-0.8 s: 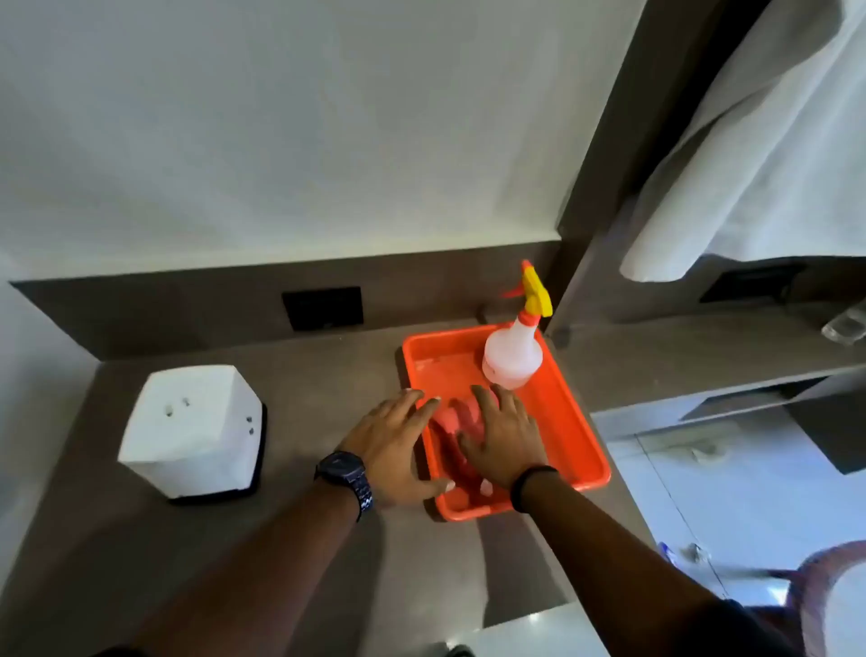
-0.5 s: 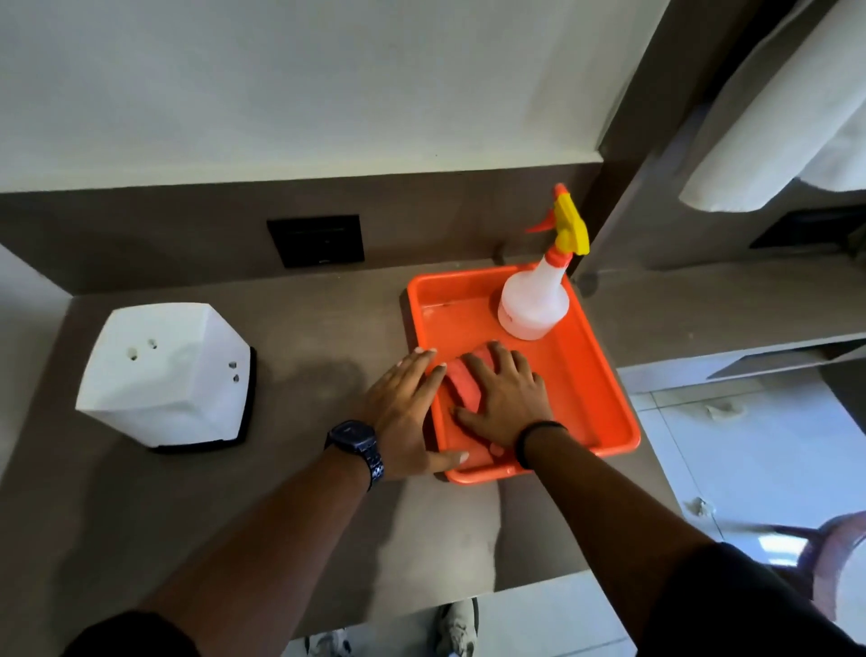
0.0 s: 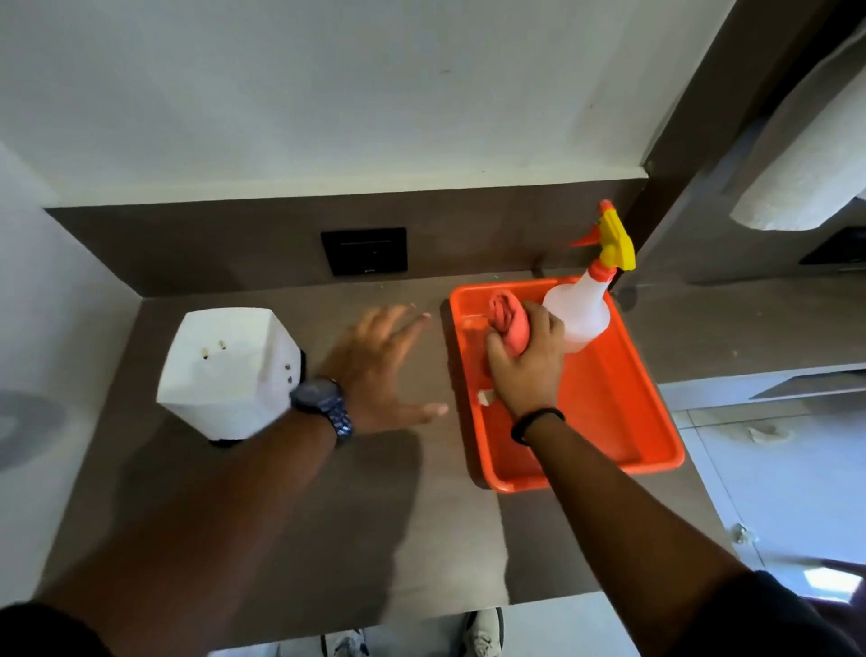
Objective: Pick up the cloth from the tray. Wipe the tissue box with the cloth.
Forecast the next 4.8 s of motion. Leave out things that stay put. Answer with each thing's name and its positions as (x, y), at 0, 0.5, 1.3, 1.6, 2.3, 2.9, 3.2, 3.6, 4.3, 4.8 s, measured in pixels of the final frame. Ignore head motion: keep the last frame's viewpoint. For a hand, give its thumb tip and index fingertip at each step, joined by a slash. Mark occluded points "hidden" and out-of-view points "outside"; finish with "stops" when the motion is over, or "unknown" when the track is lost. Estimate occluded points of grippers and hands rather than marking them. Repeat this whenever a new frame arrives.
pink-red cloth: (507, 325) (277, 349) (282, 341) (263, 354) (274, 324) (265, 332) (252, 367) (279, 342) (295, 368) (206, 322)
left hand: (445, 408)/(425, 317) (220, 436)/(234, 298) (239, 420)/(244, 302) (237, 422)/(246, 305) (237, 421)/(245, 302) (237, 420)/(246, 302) (242, 422)/(247, 304) (238, 423)/(244, 301) (256, 410)/(250, 298) (233, 408)/(174, 278)
right hand: (489, 336)/(510, 313) (265, 338)/(285, 328) (280, 328)/(280, 327) (262, 334)/(261, 331) (266, 304)/(271, 306) (257, 316)/(267, 305) (258, 351)/(265, 327) (272, 326)/(273, 321) (295, 352)/(291, 352) (198, 304)/(221, 291)

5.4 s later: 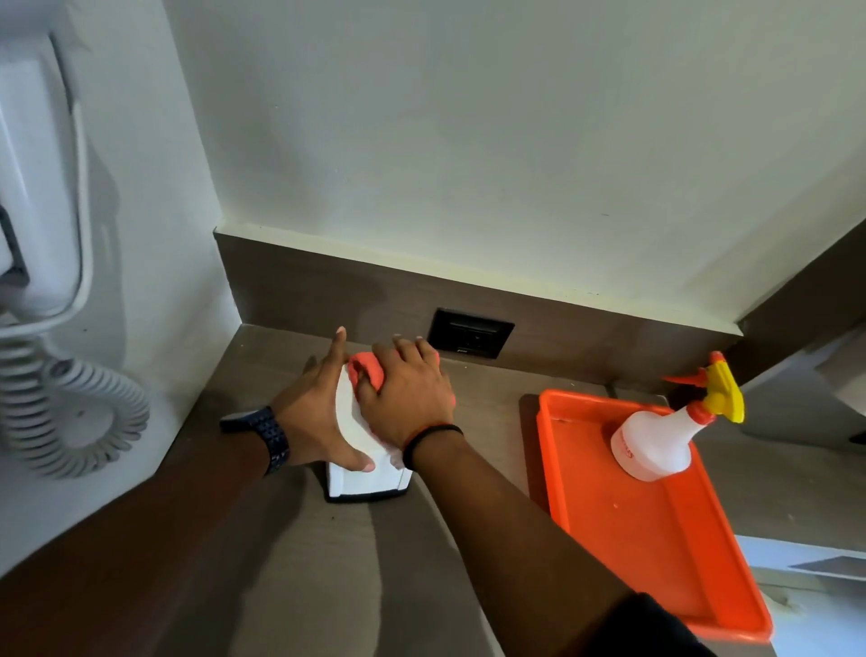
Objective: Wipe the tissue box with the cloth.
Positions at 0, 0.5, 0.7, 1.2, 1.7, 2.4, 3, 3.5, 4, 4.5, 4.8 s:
pink-red cloth: (371, 374) (383, 384) (382, 380) (460, 406) (475, 427) (393, 421) (387, 431) (380, 430) (389, 412) (385, 427) (385, 411)
white tissue box: (365, 433) (371, 432) (369, 436) (359, 428) (356, 430) (344, 438) (346, 437) (349, 437) (346, 435) (340, 436) (336, 440)
left hand: (376, 469)/(337, 320) (375, 466)/(340, 323) (373, 466)/(337, 324) (423, 452)/(326, 379) (413, 405)/(349, 363) (352, 486)/(386, 371) (344, 491)/(383, 373) (345, 494)/(385, 378) (344, 493)/(378, 377) (347, 487)/(378, 384) (354, 488)/(369, 390)
right hand: (356, 370)/(372, 351) (369, 384)/(382, 364) (351, 381)/(360, 364) (459, 386)/(458, 379) (476, 403)/(481, 392) (390, 396)/(397, 379) (393, 411)/(406, 384) (385, 412)/(402, 383) (399, 395)/(401, 377) (393, 406)/(382, 411) (391, 387)/(383, 394)

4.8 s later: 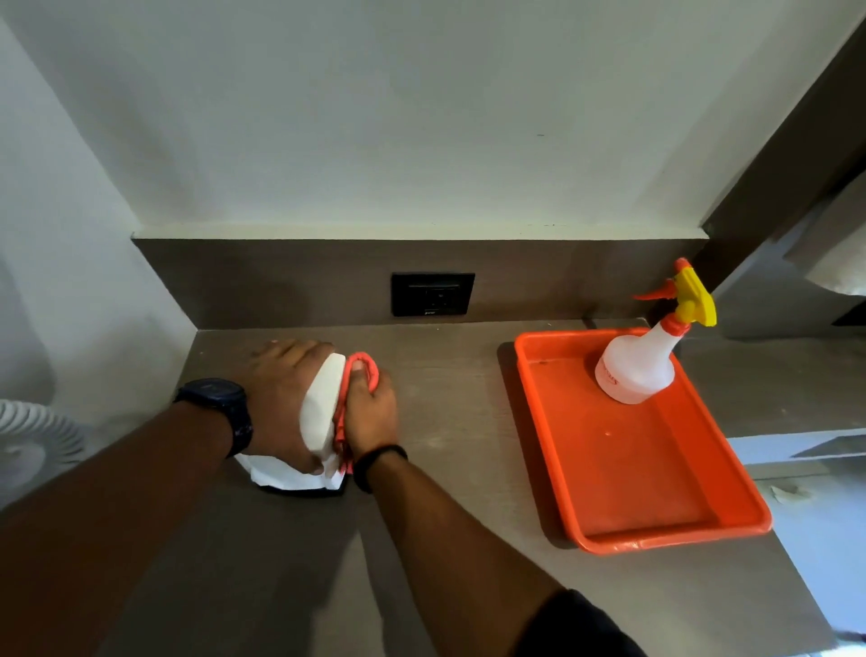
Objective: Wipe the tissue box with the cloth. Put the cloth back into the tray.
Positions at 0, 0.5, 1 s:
pink-red cloth: (355, 387) (454, 364) (584, 447)
left hand: (331, 470)/(333, 370) (388, 457)/(376, 321) (592, 505)/(562, 388)
right hand: (354, 362)/(351, 371) (456, 335)/(445, 343) (574, 421)/(584, 418)

